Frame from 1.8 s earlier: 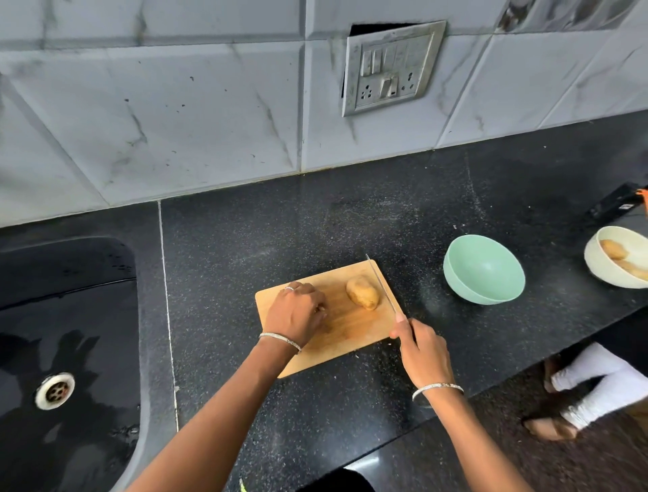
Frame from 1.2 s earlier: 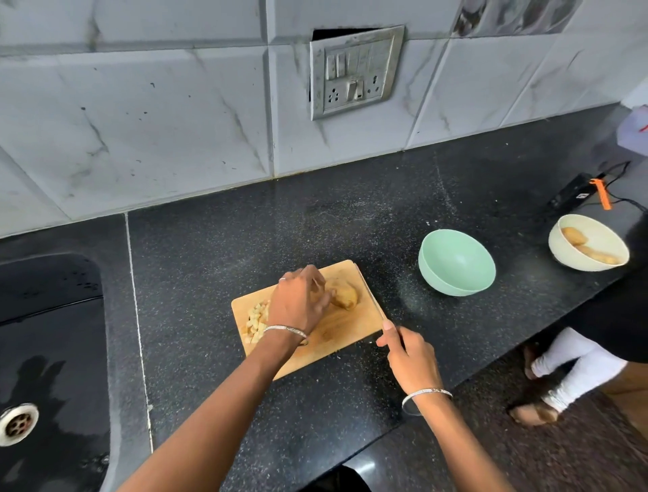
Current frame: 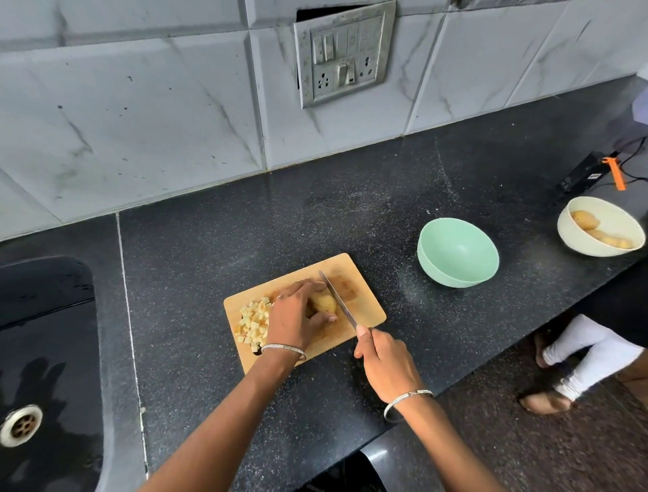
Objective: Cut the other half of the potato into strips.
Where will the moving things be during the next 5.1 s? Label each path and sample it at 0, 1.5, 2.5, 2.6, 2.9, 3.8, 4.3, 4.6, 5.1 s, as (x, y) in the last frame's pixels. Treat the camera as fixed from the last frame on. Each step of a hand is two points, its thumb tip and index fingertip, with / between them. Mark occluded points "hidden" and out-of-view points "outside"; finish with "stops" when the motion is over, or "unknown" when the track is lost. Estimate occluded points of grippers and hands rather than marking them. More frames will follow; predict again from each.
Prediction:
kitchen knife: (345, 309) (344, 317) (348, 331) (349, 333) (344, 322) (353, 334) (382, 322) (369, 314) (341, 315)
left hand: (338, 318)/(324, 287) (328, 313)/(324, 287) (330, 315)/(323, 286) (330, 315)/(324, 286) (330, 317)/(325, 281) (326, 314)/(343, 295) (341, 304)/(330, 280) (344, 308)/(325, 273) (329, 316)/(316, 290)
right hand: (362, 322)/(356, 350) (355, 326)/(358, 349) (360, 348)/(365, 372) (362, 347)/(367, 371) (355, 331)/(356, 348) (365, 349)/(372, 375) (395, 338)/(392, 372) (381, 327)/(375, 359) (354, 328)/(358, 353)

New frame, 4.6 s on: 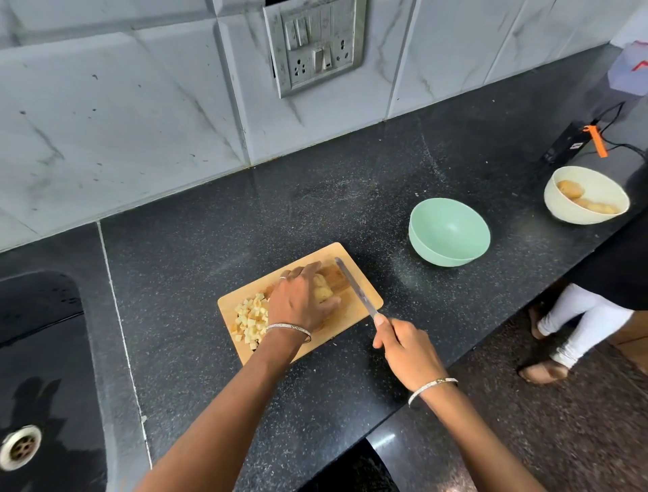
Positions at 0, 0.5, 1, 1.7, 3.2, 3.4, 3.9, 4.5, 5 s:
kitchen knife: (366, 300) (338, 304) (334, 301) (337, 299) (343, 308) (340, 307) (321, 290) (346, 326) (338, 311)
left hand: (340, 297)/(319, 264) (326, 306)/(310, 281) (327, 303)/(310, 277) (325, 303)/(312, 278) (326, 305)/(309, 277) (324, 306)/(309, 282) (317, 302)/(309, 280) (320, 302)/(307, 278) (321, 303)/(307, 285)
right hand: (379, 312)/(375, 344) (351, 315)/(358, 340) (347, 315)/(355, 330) (351, 312)/(360, 335) (356, 320)/(364, 340) (352, 320)/(358, 336) (329, 303)/(338, 316) (352, 344)/(365, 360) (348, 324)/(358, 338)

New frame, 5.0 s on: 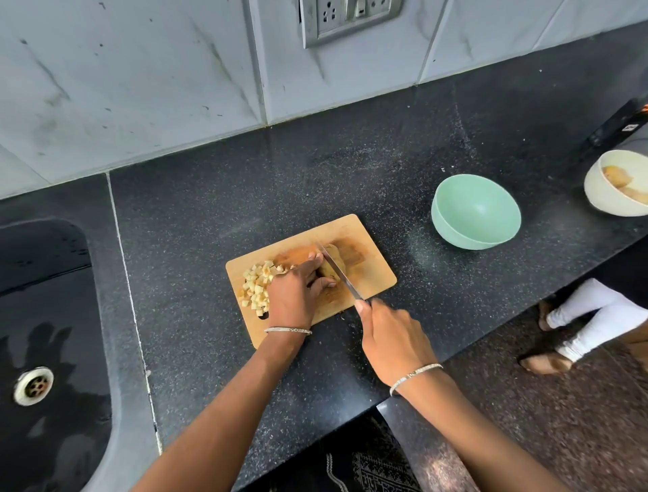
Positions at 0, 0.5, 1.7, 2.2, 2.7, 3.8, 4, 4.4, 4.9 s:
kitchen knife: (349, 286) (341, 280) (348, 291) (335, 279) (344, 295) (392, 272) (380, 278) (359, 283) (359, 276)
left hand: (332, 276)/(319, 256) (323, 277)/(321, 259) (325, 276)/(315, 259) (319, 277)/(315, 261) (323, 275)/(316, 260) (344, 270)/(329, 244) (354, 258)/(322, 237) (343, 287)/(343, 248) (345, 279)/(338, 248)
right hand: (360, 301)/(368, 315) (345, 294)/(355, 307) (354, 305)/(364, 317) (339, 292)/(353, 302) (343, 305)/(355, 316) (404, 298)/(399, 317) (389, 299)/(387, 320) (366, 297)/(365, 320) (373, 291)/(370, 317)

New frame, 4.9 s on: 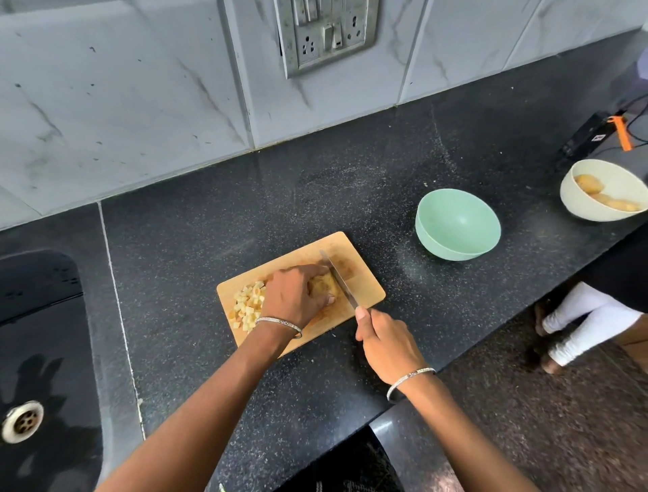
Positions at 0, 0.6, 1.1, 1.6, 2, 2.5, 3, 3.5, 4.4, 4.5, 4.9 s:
kitchen knife: (347, 292) (333, 278) (336, 285) (352, 278) (353, 268) (330, 254) (348, 259) (351, 297) (335, 279) (339, 287) (343, 298)
left hand: (334, 296)/(326, 266) (333, 292)/(326, 265) (341, 289)/(327, 266) (337, 287)/(329, 265) (310, 291)/(341, 269) (321, 293)/(315, 266) (328, 290)/(321, 263) (324, 289)/(325, 261) (330, 285)/(324, 265) stops
right hand: (361, 306)/(361, 332) (341, 290)/(344, 313) (343, 300)/(346, 323) (363, 294)/(360, 321) (346, 306)/(353, 305) (343, 285)/(347, 286) (348, 279)/(355, 296) (364, 309)/(363, 332) (343, 293)/(347, 310) (348, 302)/(351, 321) (351, 313)/(358, 329)

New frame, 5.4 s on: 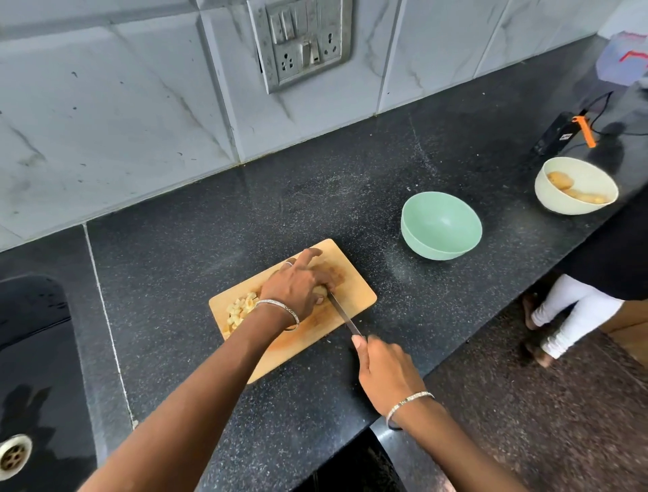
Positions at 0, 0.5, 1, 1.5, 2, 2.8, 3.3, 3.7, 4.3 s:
kitchen knife: (344, 317) (350, 302) (336, 301) (332, 307) (349, 327) (327, 297) (330, 310) (349, 321) (315, 289)
left hand: (321, 296)/(333, 288) (319, 299)/(314, 271) (317, 294)/(310, 277) (317, 294)/(316, 269) (315, 297)/(330, 292) (312, 298)/(307, 278) stops
right hand: (354, 335)/(361, 356) (362, 318)/(371, 344) (348, 316)/(357, 332) (338, 317)/(347, 330) (364, 347)/(371, 375) (336, 312)/(343, 327) (336, 324)/(345, 338) (363, 338)/(372, 368) (321, 304)/(331, 315)

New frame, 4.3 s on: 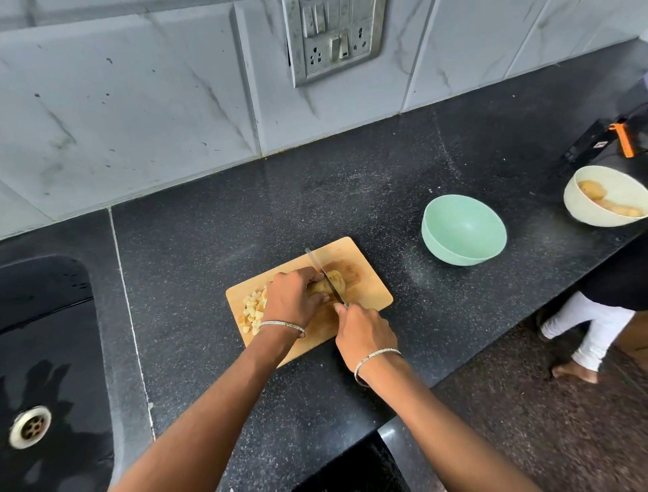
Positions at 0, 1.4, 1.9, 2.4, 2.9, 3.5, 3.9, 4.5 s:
kitchen knife: (332, 287) (358, 291) (360, 299) (359, 297) (338, 303) (339, 315) (360, 334) (332, 304)
left hand: (328, 294)/(321, 276) (349, 309)/(325, 258) (340, 295)/(329, 259) (340, 304)/(320, 262) (325, 299)/(315, 281) (327, 299)/(316, 280) (325, 301)/(314, 282) (317, 303)/(312, 287)
right hand: (338, 303)/(346, 313) (368, 309)/(373, 330) (370, 318)/(373, 340) (367, 316)/(372, 336) (345, 320)/(352, 334) (340, 327)/(349, 339) (376, 356)/(383, 384) (336, 317)/(347, 325)

